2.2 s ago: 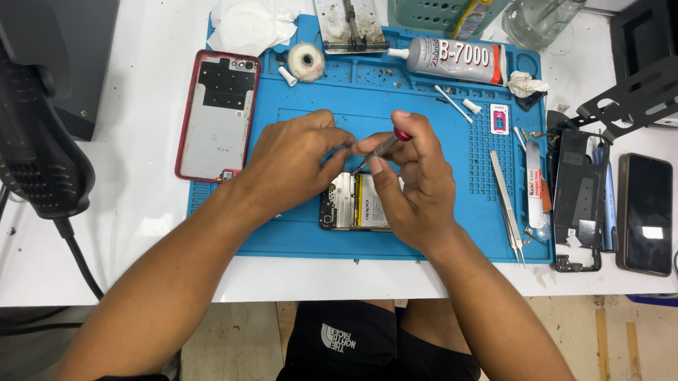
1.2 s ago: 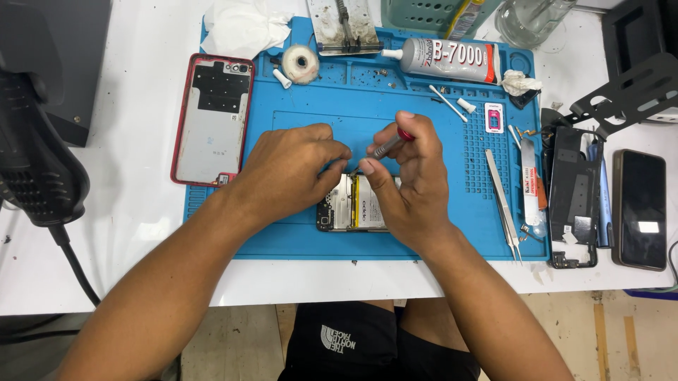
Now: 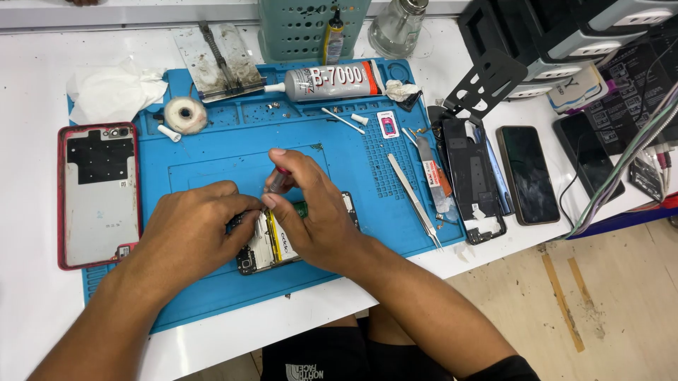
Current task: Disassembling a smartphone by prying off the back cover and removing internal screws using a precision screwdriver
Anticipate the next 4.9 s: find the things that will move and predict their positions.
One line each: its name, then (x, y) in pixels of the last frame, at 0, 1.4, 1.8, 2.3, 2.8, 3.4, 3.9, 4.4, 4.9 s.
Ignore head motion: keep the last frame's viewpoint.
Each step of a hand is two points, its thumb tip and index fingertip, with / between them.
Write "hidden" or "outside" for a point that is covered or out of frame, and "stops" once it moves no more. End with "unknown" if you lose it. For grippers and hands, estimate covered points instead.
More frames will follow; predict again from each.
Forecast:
precision screwdriver with red cap: (275, 184) (286, 178) (288, 177) (285, 181) (285, 183) (289, 183) (291, 181) (293, 183) (290, 189)
left hand: (252, 213)/(253, 213) (251, 214)/(244, 225) (250, 216)/(248, 223) (248, 216)/(249, 218) (250, 216)/(249, 217) (255, 217)/(252, 218) (221, 170)/(228, 164) (225, 168)/(235, 158) (237, 184)/(243, 171)
right hand: (272, 195)/(276, 148) (278, 195)/(299, 140) (280, 192)/(301, 136) (278, 198)/(299, 141) (280, 201)/(299, 146) (283, 199)/(311, 144) (285, 199)/(315, 142) (285, 199)/(310, 144) (283, 205)/(307, 146)

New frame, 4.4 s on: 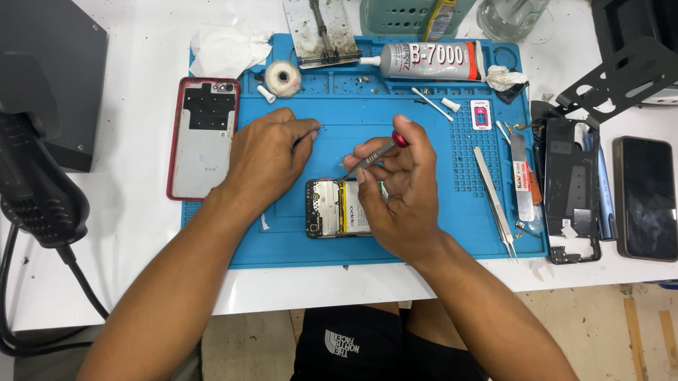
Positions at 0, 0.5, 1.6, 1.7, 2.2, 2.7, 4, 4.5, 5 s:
precision screwdriver with red cap: (374, 157) (370, 162) (348, 200) (347, 201) (330, 226) (334, 226) (347, 213) (346, 209) (342, 214)
left hand: (308, 133)/(318, 125) (318, 150)/(325, 138) (323, 195)/(319, 183) (321, 194)/(318, 184) (314, 193)/(312, 183) (310, 238)/(316, 183) (313, 178)/(297, 188) (313, 179)/(298, 193) (313, 181)/(299, 193)
right hand: (362, 172)/(400, 119) (359, 178)/(397, 121) (346, 213)/(353, 163) (345, 211)/(350, 167) (336, 233)/(327, 223) (339, 232)/(333, 220) (355, 217)/(351, 187) (352, 215)/(350, 182) (342, 228)/(344, 185)

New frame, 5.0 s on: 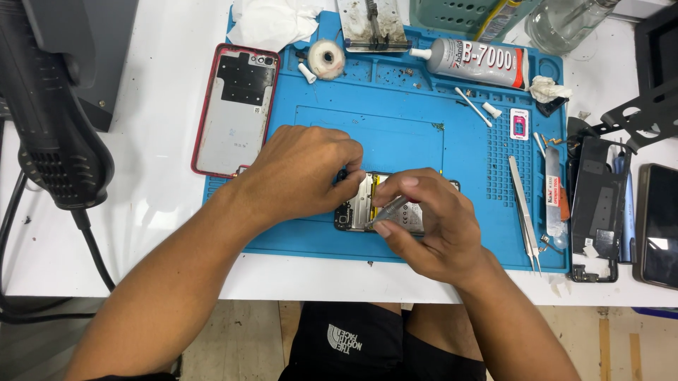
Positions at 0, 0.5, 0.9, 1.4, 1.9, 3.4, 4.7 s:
left hand: (355, 171)/(339, 181) (356, 173)/(340, 185) (355, 175)/(339, 185) (357, 178)/(343, 187) (360, 175)/(349, 181) (355, 226)/(353, 219) (338, 180)/(339, 185)
right hand: (384, 223)/(401, 178) (382, 217)/(398, 178) (382, 218)/(402, 172) (389, 213)/(405, 166) (381, 218)/(405, 173) (390, 211)/(412, 161) (384, 214)/(410, 163)

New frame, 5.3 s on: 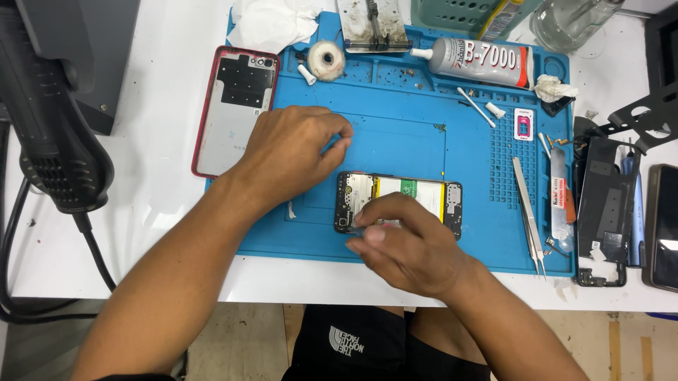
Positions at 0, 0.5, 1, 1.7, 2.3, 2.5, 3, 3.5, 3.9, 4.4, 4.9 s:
precision screwdriver with red cap: (359, 232) hidden hidden (368, 222) (364, 222) (373, 216) (372, 214) (372, 219) (367, 219) (368, 217) (372, 213)
left hand: (342, 134)/(342, 142) (347, 122)/(355, 121) (345, 117)/(355, 114) (347, 130)/(356, 123) (347, 138)/(356, 134) (347, 139)/(355, 137) (350, 142)/(358, 138) (352, 143)/(354, 146) (353, 143)/(351, 149) (354, 146)/(355, 149) (354, 152)/(357, 152)
right hand: (360, 243)/(361, 233) (361, 243)/(347, 240) (360, 239)/(349, 234) (369, 229)/(371, 206) (359, 235)/(369, 206) (367, 223)/(376, 197) (369, 223)/(376, 194) (366, 225)/(373, 199) (361, 230)/(371, 200) (364, 229)/(377, 195) (369, 222)/(380, 189)

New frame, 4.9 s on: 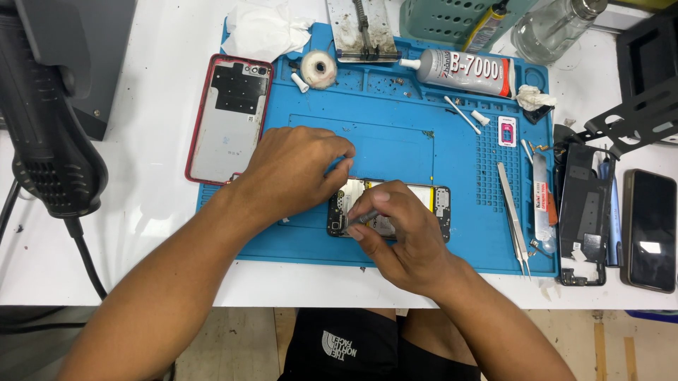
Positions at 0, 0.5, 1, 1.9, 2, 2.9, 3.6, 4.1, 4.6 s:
precision screwdriver with red cap: (364, 217) (365, 213) hidden hidden hidden (368, 206) (358, 213) (360, 215) (371, 203)
left hand: (347, 157)/(350, 158) (349, 169)/(350, 160) (350, 173)/(340, 180) (334, 193)/(342, 178) (317, 191)/(343, 178) (326, 220)/(304, 203) (324, 236)/(325, 231) (324, 239)/(345, 174) (343, 237)/(354, 187)
right hand: (362, 226)/(372, 193) (357, 227)/(369, 198) (346, 234)/(355, 218) (355, 229)/(362, 200) (361, 227)/(360, 197) (364, 218)/(366, 180) (348, 221)/(362, 189) (349, 222)/(364, 196) (360, 210)/(375, 180)

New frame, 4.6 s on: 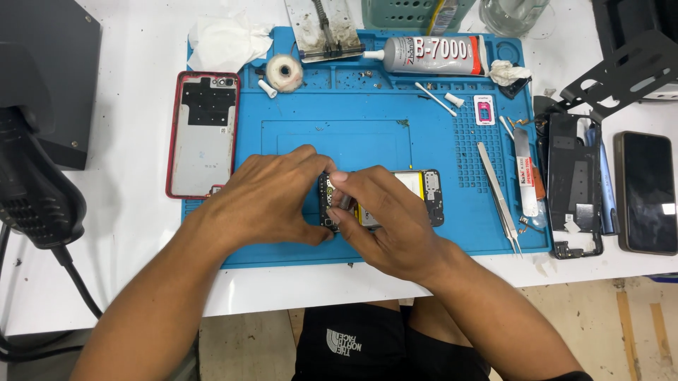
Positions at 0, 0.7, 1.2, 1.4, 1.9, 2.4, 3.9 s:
precision screwdriver with red cap: (341, 201) (355, 175) (361, 168) (361, 169) (353, 182) (358, 175) (363, 169)
opened smartphone with exposed battery: (381, 200) (388, 178) stops
left hand: (327, 236)/(334, 186) (339, 212)/(338, 147) (341, 210)/(337, 142) (341, 213)/(337, 146) (337, 208)/(341, 153) (337, 207)/(339, 143) (324, 184)/(329, 178)
right hand: (334, 209)/(339, 178) (345, 184)/(352, 151) (351, 178)/(364, 138) (351, 183)/(365, 141) (346, 191)/(350, 166) (347, 189)/(355, 155) (359, 182)/(372, 134)

